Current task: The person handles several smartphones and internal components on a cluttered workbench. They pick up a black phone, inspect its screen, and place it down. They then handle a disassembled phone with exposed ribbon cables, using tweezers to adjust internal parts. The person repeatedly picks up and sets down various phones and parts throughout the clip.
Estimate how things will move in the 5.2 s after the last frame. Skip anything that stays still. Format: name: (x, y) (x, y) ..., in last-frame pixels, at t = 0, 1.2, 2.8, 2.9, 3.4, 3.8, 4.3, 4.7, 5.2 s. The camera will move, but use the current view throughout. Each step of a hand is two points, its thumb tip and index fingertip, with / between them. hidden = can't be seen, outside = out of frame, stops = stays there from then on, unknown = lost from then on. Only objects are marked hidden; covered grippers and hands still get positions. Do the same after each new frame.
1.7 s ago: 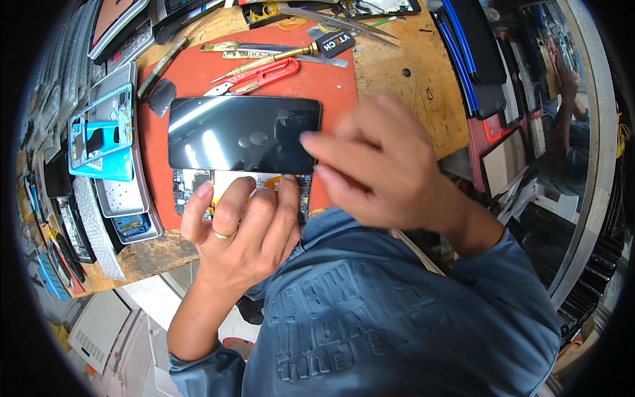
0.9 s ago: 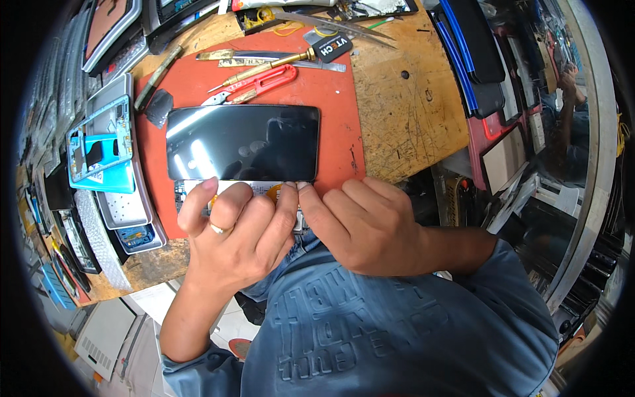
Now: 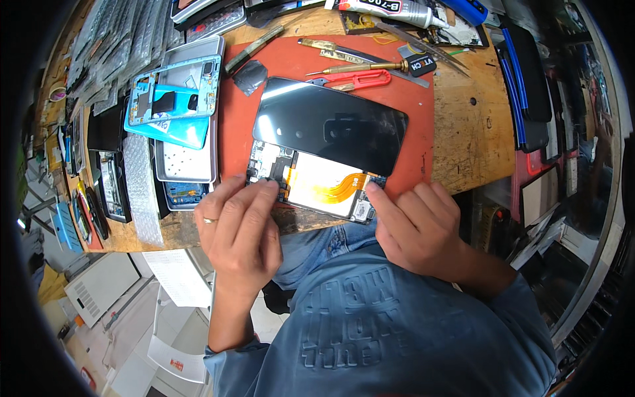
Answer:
disassembled phone with orange ribbon cable: (316, 183) (365, 163) stops
black Samsung phone screen: (329, 126) (330, 108) (331, 112) (331, 111) (332, 109) (330, 108) stops
metal tweezers: (421, 45) (421, 45) outside (302, 15) outside (328, 3) (368, 8) outside (378, 53)
left hand: (264, 217)/(270, 186) (277, 202)/(267, 165) (288, 175)/(285, 116) (289, 174)/(286, 116) (291, 170)/(289, 113) stops
right hand: (389, 218)/(375, 190) (442, 130)/(445, 118) (316, 23)/(322, 30) (296, 50)/(309, 56) (326, 20)/(338, 25) (324, 32)/(330, 34) (358, 33)/(372, 47) (373, 23)/(382, 31) (395, 99)/(372, 71)

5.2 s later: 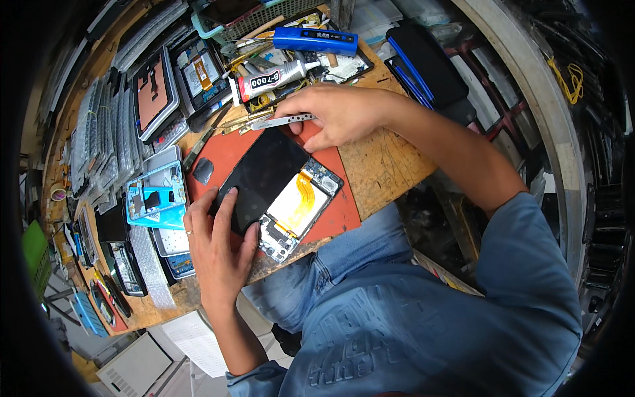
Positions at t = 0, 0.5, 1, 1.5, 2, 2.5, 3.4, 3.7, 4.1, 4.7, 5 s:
metal tweezers: (286, 120) (285, 133) (299, 61) (341, 111) (347, 140) (349, 141) (346, 141) (377, 176) (356, 266) (337, 270) (337, 269)
red utility knife: hidden hidden (267, 79) (263, 61) (263, 61) (263, 61) (263, 61) hidden hidden hidden hidden
left hand: (250, 228)/(232, 192) (250, 229)/(230, 193) (250, 229)/(231, 194) (255, 221)/(242, 185) (254, 225)/(246, 188) (252, 226)/(245, 189) (252, 222)/(241, 191) (264, 249)/(261, 234) (288, 257)/(288, 239) (292, 256)/(291, 242) unknown
right hand: (310, 150)/(287, 135) (295, 142)/(278, 127) (294, 79)/(288, 63) (321, 125)/(326, 125) (310, 156)/(320, 155) (314, 159)/(318, 157) (312, 154)/(320, 155) (337, 184)/(343, 175) (333, 261)/(332, 249) (324, 263)/(322, 254) (325, 263)/(323, 254)

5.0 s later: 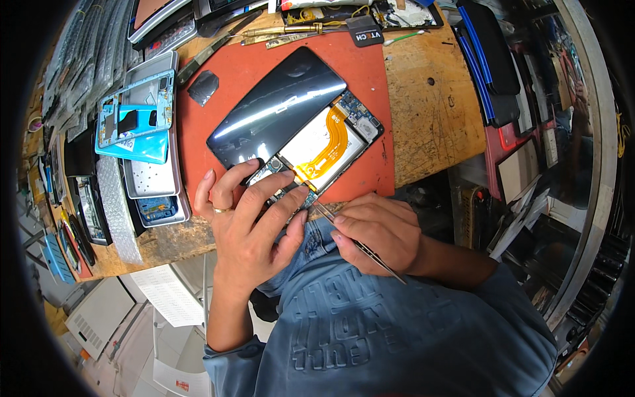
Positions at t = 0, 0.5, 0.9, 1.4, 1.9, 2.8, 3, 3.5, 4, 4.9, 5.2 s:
disassembled phone with orange ribbon cable: (320, 153) (320, 152) (320, 152) (320, 152) (320, 152) (320, 151) (320, 151) (321, 151) (318, 153) (285, 179) (276, 176)
metal tweezers: (359, 244) (361, 244) (360, 244) (360, 243) (359, 243) (359, 243) (359, 243) (359, 243) (414, 160) (375, 228) (382, 226)

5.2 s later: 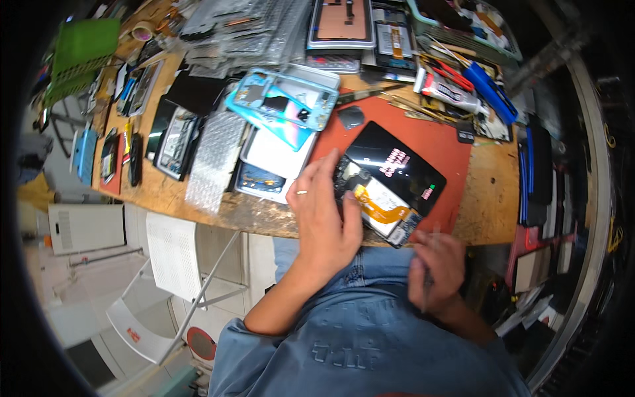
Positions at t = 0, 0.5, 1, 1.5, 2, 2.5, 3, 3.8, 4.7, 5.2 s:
metal tweezers: (431, 268) (453, 181) stops
empty bubble wrap sleeve: (214, 162) (222, 158) (176, 148) (410, 163) (544, 316) (509, 330) hidden hidden hidden hidden
left hand: (347, 198)/(331, 154) (198, 194)/(179, 188) (191, 218)/(174, 202) (310, 214)/(296, 200) (311, 217)/(292, 200) (324, 227)/(323, 221) (349, 234)/(347, 232) (315, 280)/(335, 261) stops
right hand: (418, 259)/(422, 243) (485, 181)/(478, 150) (473, 197)/(471, 179) (411, 200)/(414, 188) (553, 318)/(562, 310) (511, 332)/(517, 327) (534, 254)/(542, 243) (497, 197)/(501, 181) (489, 197)/(494, 177) (489, 199)/(495, 177)

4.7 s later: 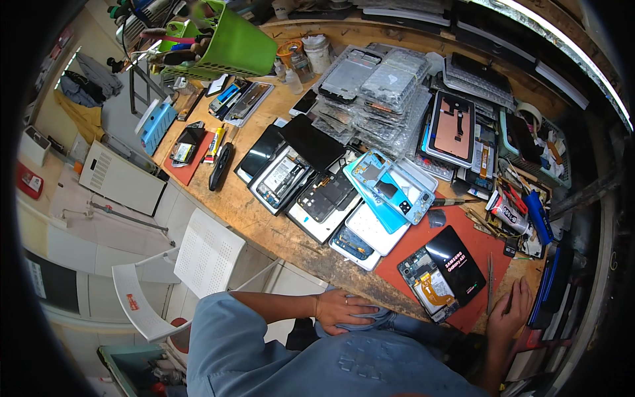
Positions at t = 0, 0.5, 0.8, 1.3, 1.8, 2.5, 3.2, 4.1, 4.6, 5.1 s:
left hand: (343, 330)/(370, 321) (343, 333)/(369, 322) (344, 333)/(370, 323) (342, 334)/(368, 324) (339, 334)/(360, 325) (336, 332)/(355, 321) (326, 330)/(340, 316) (331, 333)/(346, 320) (327, 332)/(342, 316) (328, 331)/(342, 316)
right hand: (510, 299)/(519, 283) (510, 300)/(519, 283) (509, 299)/(522, 280) (508, 299)/(522, 281) (502, 299)/(522, 282) (498, 296)/(525, 279) (503, 302)/(537, 284) (513, 310)/(537, 295) (515, 314)/(535, 298) (518, 312)/(537, 299)

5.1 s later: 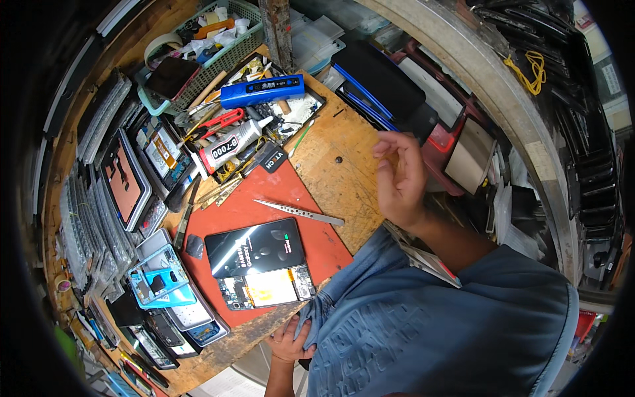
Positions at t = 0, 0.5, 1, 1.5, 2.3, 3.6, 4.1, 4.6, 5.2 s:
stack of bubble-wrapped phone screens: (102, 112) (102, 112) (102, 112) (102, 112) (101, 117) (121, 233) (214, 350) (216, 353) (225, 367)
white-edged tray holding a phone screen: hidden hidden hidden hidden hidden (82, 126) (92, 128) (92, 115) (101, 118)
left hand: (316, 343)/(306, 323) (315, 341)/(305, 321) (316, 338)/(309, 319) (317, 336)/(311, 317) (310, 327)/(307, 314) (121, 224)/(129, 206) (226, 346)/(209, 325) (230, 361)/(207, 325) (230, 372)/(210, 332)
right hand: (383, 161)/(380, 131) (352, 116)/(345, 98) (353, 114)/(356, 110) (424, 187)/(425, 180) (136, 113)/(107, 98) (124, 159)/(113, 148) (115, 111)/(111, 106) (117, 96)/(112, 93) (121, 114)/(115, 102)

